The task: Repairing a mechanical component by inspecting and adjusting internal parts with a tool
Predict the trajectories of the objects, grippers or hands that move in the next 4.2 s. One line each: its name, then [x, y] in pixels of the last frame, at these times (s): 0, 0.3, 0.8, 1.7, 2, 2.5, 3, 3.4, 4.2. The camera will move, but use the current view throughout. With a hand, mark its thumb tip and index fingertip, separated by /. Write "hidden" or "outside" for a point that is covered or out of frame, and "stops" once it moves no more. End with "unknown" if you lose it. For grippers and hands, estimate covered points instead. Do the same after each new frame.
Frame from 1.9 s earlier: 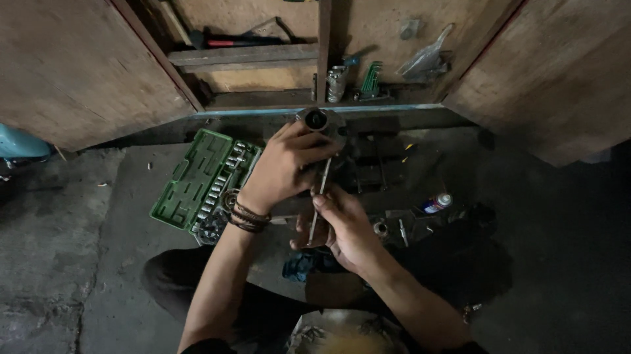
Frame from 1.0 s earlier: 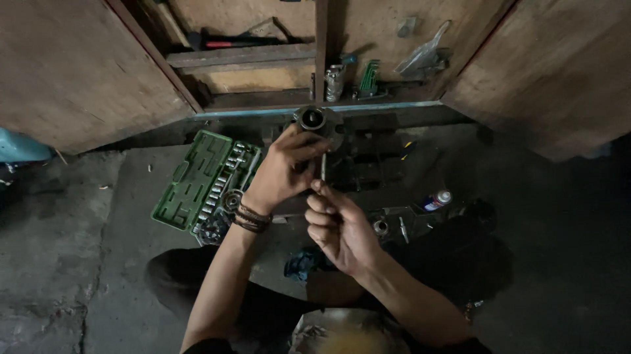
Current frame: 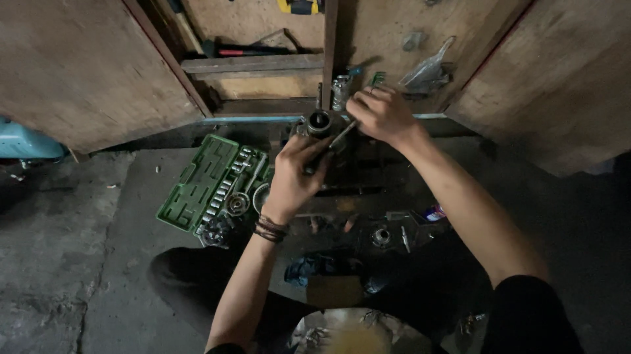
long silver wrench: [355, 123] [354, 125] [347, 194] [321, 194] [330, 197] [350, 195] [366, 136] [350, 122] [366, 151]
left hand: [329, 157]/[332, 140] [326, 151]/[327, 135] [321, 156]/[338, 146] [321, 167]/[343, 151] [324, 169]/[342, 151] [327, 172]/[347, 155] [331, 161]/[337, 144] [334, 154]/[334, 143] [329, 150]/[330, 149]
right hand: [357, 99]/[340, 97] [353, 117]/[352, 111] [349, 207]/[340, 207] [318, 186]/[321, 189] [329, 191]/[332, 193] [341, 195]/[334, 195] [362, 143]/[365, 136] [354, 130]/[350, 112] [374, 154]/[373, 150]

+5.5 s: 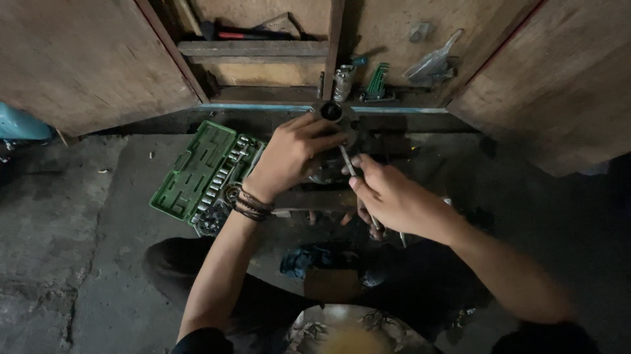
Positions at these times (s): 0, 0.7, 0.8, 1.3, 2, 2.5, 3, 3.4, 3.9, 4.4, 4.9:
long silver wrench: [358, 185] [378, 170] [384, 155] [346, 103] [353, 100] [377, 172] [359, 181] [340, 184] [326, 183] [382, 162] [351, 106]
left hand: [321, 147]/[345, 139] [331, 157]/[352, 140] [331, 157]/[350, 137] [338, 140]/[336, 129] [336, 135]/[340, 121] [330, 149]/[343, 133] [319, 153]/[340, 136] [319, 153]/[343, 139] [323, 157]/[343, 138] [327, 159]/[346, 135] [333, 142]/[335, 132]
right hand: [357, 182]/[351, 172] [383, 179]/[378, 171] [400, 160]/[386, 148] [346, 90]/[349, 84] [365, 81]/[354, 76] [383, 184]/[374, 178] [359, 191]/[353, 199] [330, 195]/[320, 194] [310, 192]/[297, 190] [390, 169]/[384, 171] [366, 89]/[356, 82]

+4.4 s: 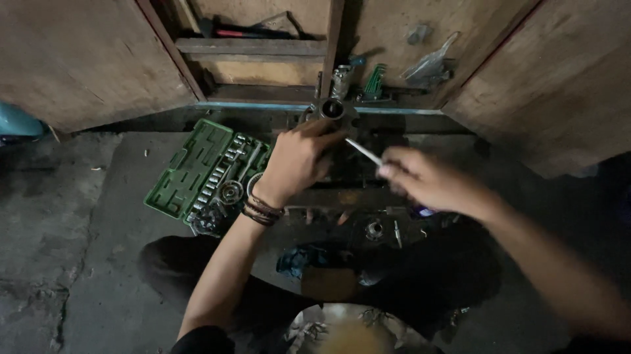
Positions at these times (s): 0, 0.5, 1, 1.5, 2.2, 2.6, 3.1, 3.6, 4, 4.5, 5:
long silver wrench: [381, 163] [350, 108] [348, 108] [366, 110] [362, 176] [332, 186] [347, 185] [359, 113] [345, 106] [363, 109] [362, 182]
left hand: [326, 161]/[346, 136] [333, 144]/[334, 133] [334, 146]/[334, 135] [330, 136]/[333, 126] [335, 147]/[343, 136] [330, 158]/[339, 146] [331, 156]/[342, 141] [338, 144]/[339, 133] [336, 145]/[335, 134] [330, 139]/[335, 128] [338, 141]/[344, 130]
right hand: [389, 170]/[383, 172] [365, 91]/[354, 84] [360, 91]/[345, 77] [377, 109]/[375, 100] [363, 189]/[365, 187] [326, 195]/[321, 212] [346, 196]/[338, 199] [374, 96]/[373, 91] [348, 86]/[343, 78] [384, 95]/[382, 85] [361, 206]/[359, 214]

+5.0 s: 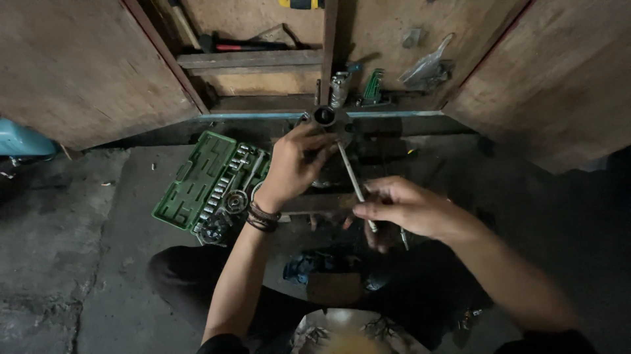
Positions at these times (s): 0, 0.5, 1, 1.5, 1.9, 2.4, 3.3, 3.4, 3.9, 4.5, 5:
long silver wrench: [357, 187] [350, 183] [350, 187] [327, 191] [371, 177] [346, 114] [368, 128] [373, 140] [367, 170] [365, 177] [349, 121]
right hand: [357, 210]/[356, 219] [350, 201]/[347, 207] [352, 208]/[344, 213] [317, 213]/[313, 219] [383, 194]/[373, 193] [361, 91]/[351, 86] [393, 130]/[388, 120] [394, 149]/[391, 138] [377, 182]/[376, 180] [373, 193]/[370, 183] [365, 105]/[356, 99]

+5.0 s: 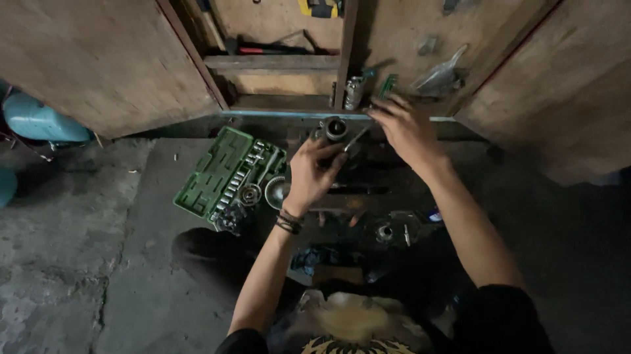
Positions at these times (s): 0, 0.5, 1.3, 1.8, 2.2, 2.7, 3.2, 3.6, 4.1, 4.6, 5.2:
long silver wrench: [364, 130] [347, 119] [363, 185] [351, 193] [338, 196] [380, 178] [357, 130] [346, 125] [365, 132] [363, 190] [344, 194]
right hand: [379, 116]/[371, 110] [357, 99]/[347, 85] [369, 207]/[368, 199] [348, 215]/[348, 207] [324, 216]/[320, 221] [393, 192]/[390, 191] [381, 112]/[369, 106] [358, 104]/[346, 95] [391, 129]/[393, 123] [364, 210]/[367, 210] [340, 212]/[336, 221]

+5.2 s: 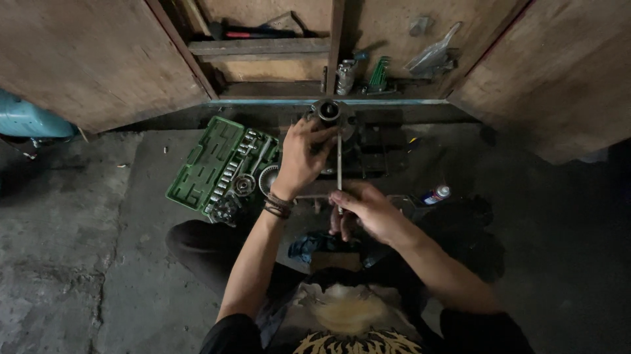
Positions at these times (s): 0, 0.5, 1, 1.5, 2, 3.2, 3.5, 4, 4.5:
long silver wrench: [339, 175] [369, 167] [360, 111] [346, 105] [357, 108] [350, 177] [338, 178] [335, 176] [347, 176]
right hand: [335, 194]/[332, 203] [378, 187]/[381, 183] [389, 91]/[380, 84] [358, 79]/[347, 74] [387, 92]/[382, 84] [345, 198]/[341, 201] [330, 200]/[324, 206] [323, 198]/[315, 199] [343, 193]/[343, 202]

